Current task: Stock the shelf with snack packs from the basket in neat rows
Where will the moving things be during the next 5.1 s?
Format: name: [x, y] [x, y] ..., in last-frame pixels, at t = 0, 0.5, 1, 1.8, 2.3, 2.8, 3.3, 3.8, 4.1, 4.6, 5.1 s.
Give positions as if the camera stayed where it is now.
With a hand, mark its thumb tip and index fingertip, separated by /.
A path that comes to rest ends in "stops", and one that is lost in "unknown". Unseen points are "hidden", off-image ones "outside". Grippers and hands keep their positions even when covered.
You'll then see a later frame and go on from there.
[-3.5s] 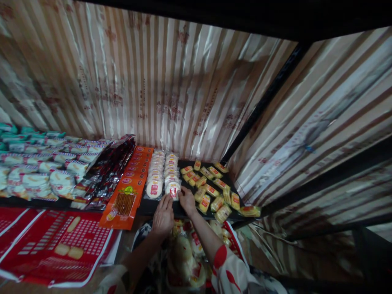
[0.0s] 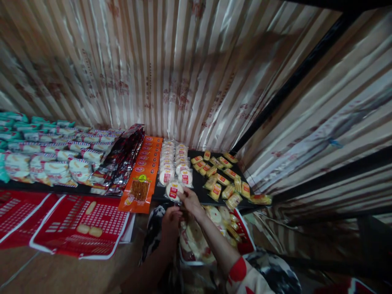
round white rice cracker pack with red label: [174, 192] [167, 184] stops
round white rice cracker pack with red label: hidden hidden hidden hidden hidden [222, 241] [215, 225] [202, 213] [199, 211] [196, 189] [187, 186]
left hand: [178, 215]/[180, 210] [167, 201]/[170, 190] [171, 202]/[172, 192] unknown
right hand: [177, 192]/[177, 193] [172, 185]/[173, 181] [176, 186]/[176, 177] [220, 227]/[215, 214] [222, 230]/[215, 220] [230, 238]/[223, 234] [229, 228]/[225, 232] [211, 219]/[211, 203] [203, 214]/[203, 195] [196, 192]/[194, 189] [193, 190]/[192, 186]

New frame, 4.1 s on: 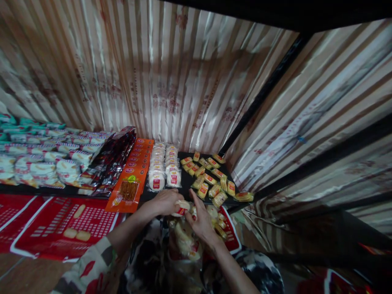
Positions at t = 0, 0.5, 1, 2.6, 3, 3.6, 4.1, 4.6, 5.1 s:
round white rice cracker pack with red label: [183, 207] [182, 187] [175, 185] [173, 179] stops
round white rice cracker pack with red label: hidden hidden hidden hidden hidden [211, 233] [202, 230] [177, 215] [176, 216]
left hand: [178, 206]/[183, 205] [180, 193]/[183, 183] [175, 202]/[177, 191] [191, 248]/[195, 235] [200, 245]/[203, 239] [199, 238]/[201, 224] [196, 232]/[195, 232] [176, 219]/[172, 220] [173, 220]/[171, 221]
right hand: [187, 210]/[188, 192] [182, 190]/[181, 187] [180, 189]/[180, 185] [215, 223]/[211, 213] unknown

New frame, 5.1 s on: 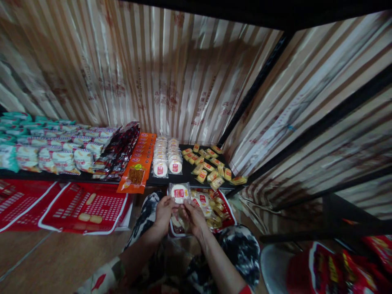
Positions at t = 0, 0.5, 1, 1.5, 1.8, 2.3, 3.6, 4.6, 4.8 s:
round white rice cracker pack with red label: [179, 194] [178, 189] [180, 178] [176, 172] stops
round white rice cracker pack with red label: hidden hidden hidden hidden hidden [188, 211] [187, 196] [168, 189] [164, 184]
left hand: [177, 196]/[175, 198] [176, 192]/[174, 194] [180, 192]/[180, 192] [175, 184]/[180, 178] [175, 186]/[180, 180] [189, 220]/[188, 212] [181, 200]/[182, 195] [163, 185]/[164, 186] [160, 178]/[161, 177]
right hand: [183, 200]/[185, 201] [183, 195]/[186, 196] [183, 178]/[183, 177] [180, 171]/[180, 169] [181, 170]/[181, 168] [194, 212]/[193, 209] [193, 199]/[192, 203] [175, 190]/[179, 184] [169, 184]/[169, 181]

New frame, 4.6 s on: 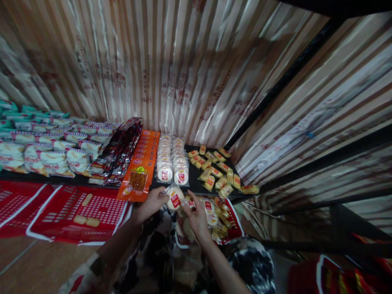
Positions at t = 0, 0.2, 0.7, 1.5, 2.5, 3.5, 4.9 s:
round white rice cracker pack with red label: [175, 199] [170, 194] [165, 180] stops
round white rice cracker pack with red label: hidden hidden hidden hidden [193, 226] [190, 224] [177, 206]
left hand: [169, 196]/[170, 196] [166, 187]/[166, 186] [161, 182]/[158, 171] [177, 200]/[180, 193] [188, 236]/[189, 225] [185, 219]/[186, 216] [171, 202]/[178, 189]
right hand: [183, 203]/[187, 194] [175, 194]/[176, 190] [171, 181]/[173, 180] [208, 214]/[206, 212] [201, 228]/[197, 222] [202, 214]/[198, 216] [183, 206]/[184, 197]

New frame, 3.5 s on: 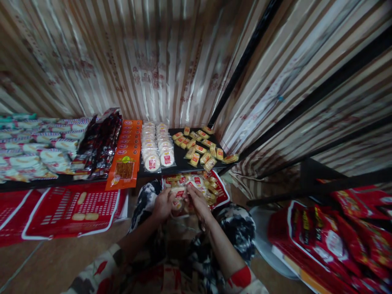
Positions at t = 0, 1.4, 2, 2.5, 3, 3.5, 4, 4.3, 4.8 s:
round white rice cracker pack with red label: [178, 197] [163, 184] [169, 164] [170, 160] stops
round white rice cracker pack with red label: hidden hidden hidden hidden hidden [190, 188] [195, 193] [193, 190] [178, 172]
left hand: [174, 193]/[175, 192] [158, 181]/[163, 170] [166, 175]/[170, 167] [168, 174]/[172, 168] [186, 191]/[189, 187] [187, 191]/[184, 187] [191, 195]/[193, 187] [190, 193]/[197, 185] [169, 177]/[172, 168]
right hand: [187, 186]/[185, 189] [169, 183]/[170, 175] [174, 163]/[175, 163] [175, 161]/[175, 161] [199, 185]/[198, 184] [197, 189]/[195, 185] [199, 194]/[199, 186] [196, 195]/[193, 180] [183, 173]/[182, 173]

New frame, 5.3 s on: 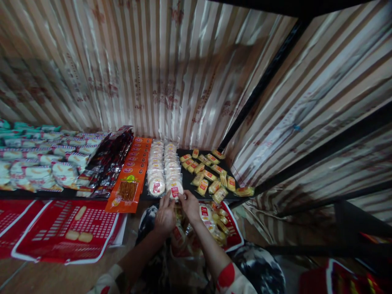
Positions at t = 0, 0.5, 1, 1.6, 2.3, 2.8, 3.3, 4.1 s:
round white rice cracker pack with red label: [175, 190] [175, 185] [174, 180] [174, 183] [174, 183] [174, 183] [174, 183] hidden
round white rice cracker pack with red label: hidden hidden hidden hidden [184, 230] [191, 237] [171, 212] [175, 192]
left hand: [171, 210]/[177, 199] [170, 201]/[173, 192] [164, 196]/[166, 188] [177, 228]/[181, 222] [180, 237]/[180, 227] [181, 232]/[183, 217] [169, 214]/[166, 209] [169, 206]/[175, 195]
right hand: [181, 194]/[181, 193] [179, 191]/[179, 180] [176, 187]/[178, 176] [187, 229]/[184, 225] [191, 233]/[186, 229] [193, 229]/[190, 226] [184, 205]/[187, 193] [180, 191]/[178, 188]

